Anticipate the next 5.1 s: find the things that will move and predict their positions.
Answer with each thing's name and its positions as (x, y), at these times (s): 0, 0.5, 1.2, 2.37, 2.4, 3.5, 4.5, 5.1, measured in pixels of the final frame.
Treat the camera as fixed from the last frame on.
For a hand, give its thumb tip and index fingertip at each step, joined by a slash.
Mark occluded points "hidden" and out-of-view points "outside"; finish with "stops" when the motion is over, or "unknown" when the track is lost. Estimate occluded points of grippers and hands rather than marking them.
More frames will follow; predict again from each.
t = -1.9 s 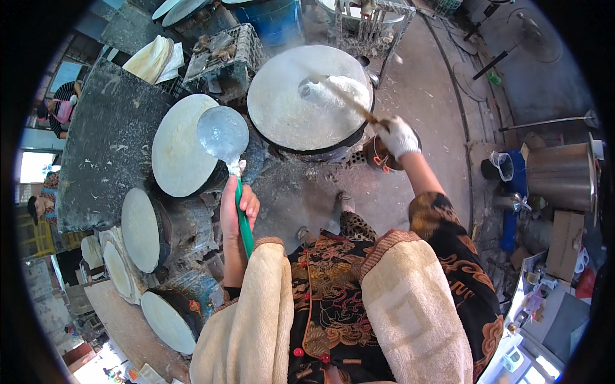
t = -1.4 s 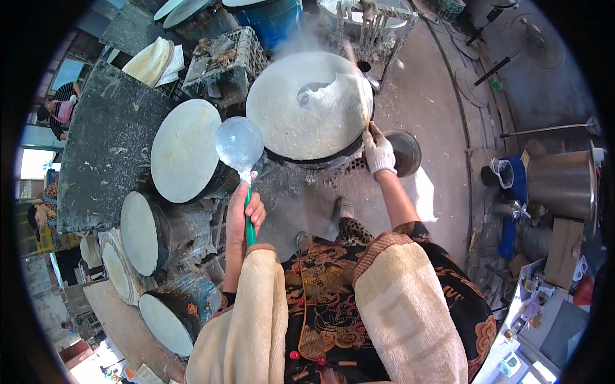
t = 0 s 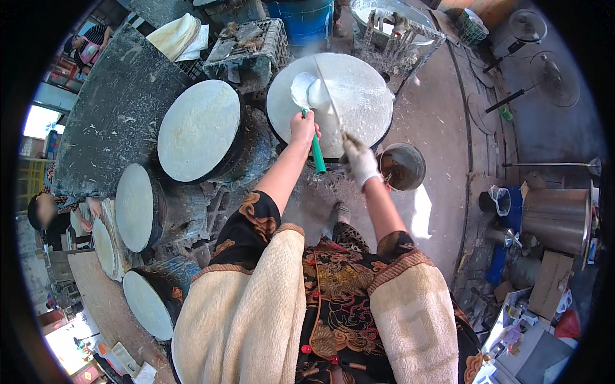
metal ladle with green handle: (306, 106) (308, 111) (205, 123) (205, 213) (200, 207) (184, 151) (146, 232) (190, 260)
long wooden batter spreader: (333, 108) (329, 112) (375, 122) (226, 124) (220, 124) (203, 141) (247, 133) (292, 58)
left hand: (313, 110)/(315, 117) (312, 114)/(317, 120) (212, 132)/(217, 161) (209, 214)/(214, 217) (204, 208)/(209, 211) (188, 150)/(195, 152) (151, 238)/(152, 229) (196, 264)/(200, 257)
right hand: (349, 142)/(348, 137) (348, 148)/(347, 143) (363, 162)/(366, 157) (261, 135)/(261, 138) (255, 139)/(255, 142) (228, 156)/(231, 146) (248, 171)/(248, 166) (270, 93)/(269, 97)

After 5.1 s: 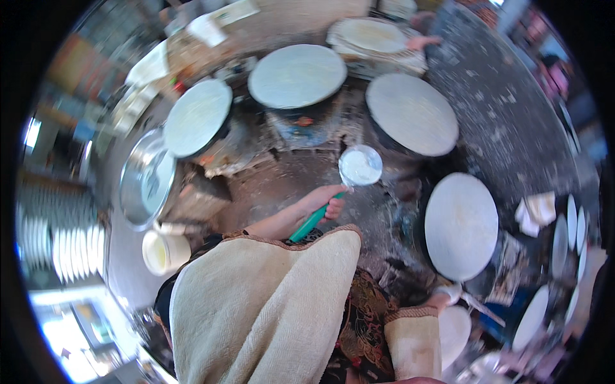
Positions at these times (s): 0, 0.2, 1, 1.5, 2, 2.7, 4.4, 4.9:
metal ladle with green handle: (350, 182) (320, 197) (173, 200) (156, 202) (163, 217) (163, 215) (195, 134) (202, 126)
long wooden batter spreader: (478, 305) (513, 262) (177, 215) (158, 218) (164, 231) (163, 229) (190, 146) (201, 140)
thin round pancake: (197, 117) (197, 117) (197, 117) (197, 117) (197, 117) (183, 123) (346, 5) (333, 12)
left hand: (344, 189)/(350, 196) (315, 202)/(324, 205) (181, 208)/(180, 217) (160, 216)/(160, 229) (169, 224)/(170, 235) (170, 222)/(171, 232) (194, 144)/(192, 152) (204, 135)/(201, 145)
right hand: (458, 276)/(456, 273) (487, 256)/(487, 260) (232, 154)/(232, 160) (257, 90)/(254, 98) (225, 155)/(211, 141) (210, 141)/(205, 137) (402, 57)/(397, 56) (379, 61)/(378, 66)

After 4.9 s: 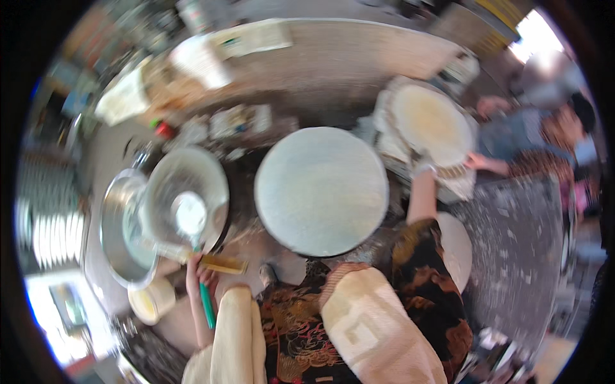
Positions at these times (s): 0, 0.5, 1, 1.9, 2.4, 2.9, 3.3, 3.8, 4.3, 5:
metal ladle with green handle: (194, 234) (173, 251) (154, 250) (160, 240) (120, 236) (32, 256) (88, 234) (102, 245) (102, 222) (210, 181)
long wooden batter spreader: (194, 258) (154, 261) (146, 195) (164, 233) (138, 245) (55, 232) (117, 224) (131, 228) (172, 204) (243, 208)
left hand: (196, 249)/(194, 267) (181, 250)/(185, 256) (156, 250)/(161, 250) (162, 240)/(166, 242) (123, 240)/(124, 240) (37, 252)/(41, 254) (88, 234)/(89, 238) (102, 246)/(102, 255) (105, 229)/(107, 231) (211, 186)/(213, 193)
right hand: (425, 149)/(420, 150) (193, 264)/(194, 253) (157, 194)/(162, 190) (173, 238)/(179, 235) (152, 259)/(156, 254) (72, 238)/(78, 241) (133, 230)/(141, 235) (146, 233)/(154, 237) (213, 247)/(209, 229) (249, 253)/(247, 256)

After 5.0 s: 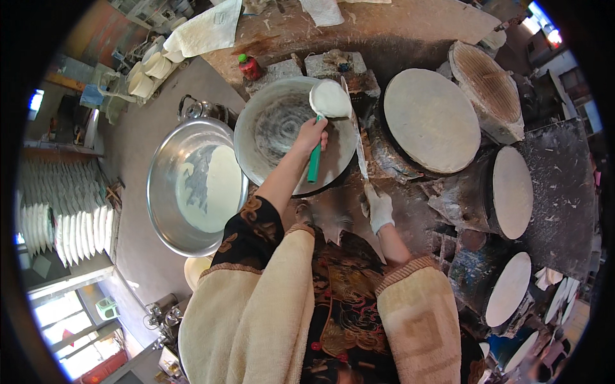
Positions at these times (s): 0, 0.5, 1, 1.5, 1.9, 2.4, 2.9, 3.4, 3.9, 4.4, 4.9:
metal ladle with green handle: (324, 112) (308, 105) (273, 105) (252, 125) (241, 145) (245, 175) (266, 205) (230, 196) (198, 244) (201, 228) (196, 216)
long wooden batter spreader: (358, 139) (342, 129) (324, 128) (297, 123) (301, 120) (288, 137) (286, 143) (300, 144) (298, 138) (355, 154) (287, 166)
left hand: (326, 117)/(326, 125) (290, 117)/(301, 101) (262, 122)/(267, 104) (244, 146)/(244, 126) (240, 165)/(234, 149) (249, 196)/(237, 183) (267, 225)/(257, 208) (239, 206)/(219, 198) (199, 244)/(208, 248) (200, 231)/(206, 237) (196, 214)/(198, 222)
right hand: (368, 185)/(362, 191) (340, 174)/(343, 168) (327, 167)/(331, 165) (317, 163)/(323, 163) (328, 142)/(334, 146) (330, 149)/(331, 152) (329, 133)/(333, 138) (333, 121)/(331, 120) (342, 113)/(342, 112) (415, 157)/(416, 146) (315, 209)/(320, 202)

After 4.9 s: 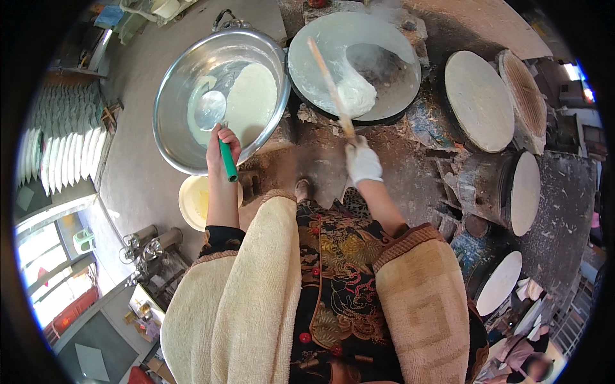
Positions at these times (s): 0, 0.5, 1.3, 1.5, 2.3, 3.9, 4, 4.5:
metal ladle with green handle: (215, 124) (221, 113) (247, 97) (247, 99) (271, 93) (328, 68) (326, 65) (210, 92)
long wooden batter spreader: (333, 93) (321, 89) (386, 81) (377, 104) (410, 85) (349, 78) (348, 75) (325, 95)
left hand: (216, 122)/(217, 130) (221, 113)/(223, 123) (241, 104)/(246, 105) (242, 108)/(254, 104) (270, 106)/(279, 101) (331, 67)/(331, 75) (325, 64)/(323, 73) (216, 105)/(204, 93)
right hand: (353, 144)/(357, 140) (344, 132)/(352, 131) (406, 118)/(409, 115) (401, 141)/(403, 139) (401, 105)/(406, 97) (358, 116)/(354, 112) (360, 114)/(355, 110) (351, 135)/(350, 129)

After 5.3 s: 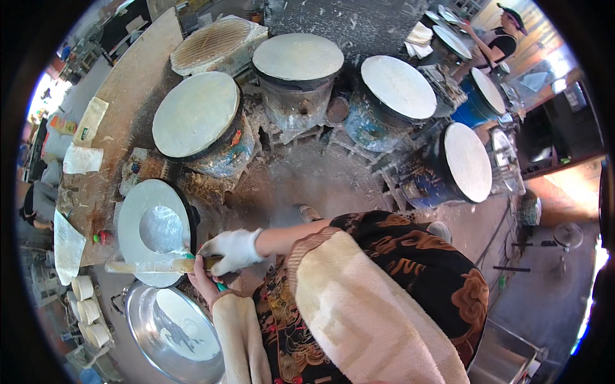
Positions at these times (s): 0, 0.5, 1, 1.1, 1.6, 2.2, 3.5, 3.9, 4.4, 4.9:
metal ladle with green handle: (179, 249) (166, 227) (164, 179) (168, 173) (274, 146) (310, 153) (279, 195) (280, 187) (280, 188) (273, 190)
long wooden batter spreader: (161, 266) (179, 241) (171, 198) (174, 193) (251, 135) (414, 138) (376, 73) (377, 82) (377, 93) (396, 100)
left hand: (189, 257)/(196, 261) (177, 234)/(190, 249) (175, 191)/(183, 210) (179, 186)/(186, 205) (281, 160)/(276, 165) (316, 161)/(317, 161) (288, 204)/(286, 198) (286, 197)/(286, 195) (286, 196)/(287, 192) (278, 197)/(280, 200)
right hand: (213, 269)/(204, 258) (351, 123)/(349, 124) (385, 125)/(385, 124) (389, 127)/(388, 127) (289, 184)/(287, 172) (416, 170)/(418, 164) (384, 88)/(381, 88) (391, 101)/(389, 97) (399, 115)/(396, 110) (422, 134)/(416, 134)

